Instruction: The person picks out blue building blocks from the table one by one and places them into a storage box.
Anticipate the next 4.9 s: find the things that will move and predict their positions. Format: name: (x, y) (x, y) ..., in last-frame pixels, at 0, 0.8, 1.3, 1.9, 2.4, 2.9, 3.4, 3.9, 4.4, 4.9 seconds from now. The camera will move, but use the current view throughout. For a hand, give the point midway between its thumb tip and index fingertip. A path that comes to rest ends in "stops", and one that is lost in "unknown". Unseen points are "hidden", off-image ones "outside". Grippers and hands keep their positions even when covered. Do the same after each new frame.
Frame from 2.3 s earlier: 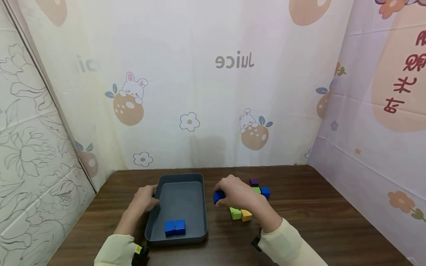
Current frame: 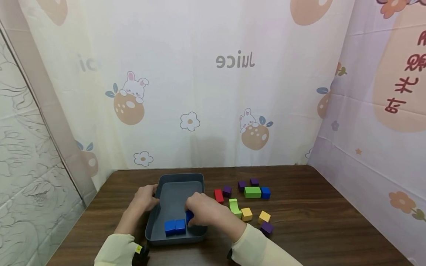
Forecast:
right hand: (193, 224) (192, 229) (192, 230) (192, 228) (195, 220) (207, 217) (218, 211) (232, 206) (252, 200) (264, 192)

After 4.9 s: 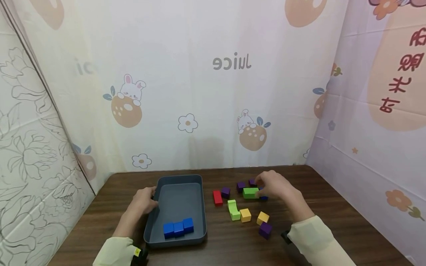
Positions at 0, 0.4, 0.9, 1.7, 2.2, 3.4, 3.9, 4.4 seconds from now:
blue cube block: (264, 195) (264, 195) (264, 195) (263, 194) (264, 193) (262, 189) (255, 188) (247, 189)
right hand: (262, 192) (266, 192) (266, 194) (265, 195) (267, 195) (265, 191) (260, 191) (251, 194)

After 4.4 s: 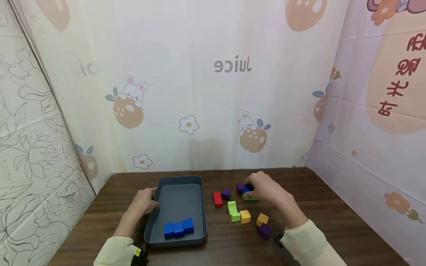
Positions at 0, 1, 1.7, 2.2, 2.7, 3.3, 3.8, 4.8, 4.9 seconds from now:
blue cube block: (247, 190) (240, 191) (227, 191) (218, 193) (210, 195) (201, 199) (195, 206) (194, 211) (194, 212)
right hand: (251, 195) (244, 196) (229, 195) (219, 197) (211, 201) (203, 206) (197, 212) (195, 217) (195, 217)

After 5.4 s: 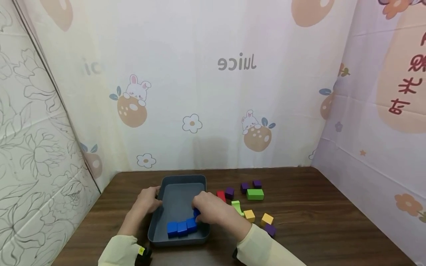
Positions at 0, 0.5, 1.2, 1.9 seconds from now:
blue cube block: (198, 214) (197, 215) (196, 221) (195, 223)
right hand: (199, 219) (199, 221) (198, 228) (197, 229)

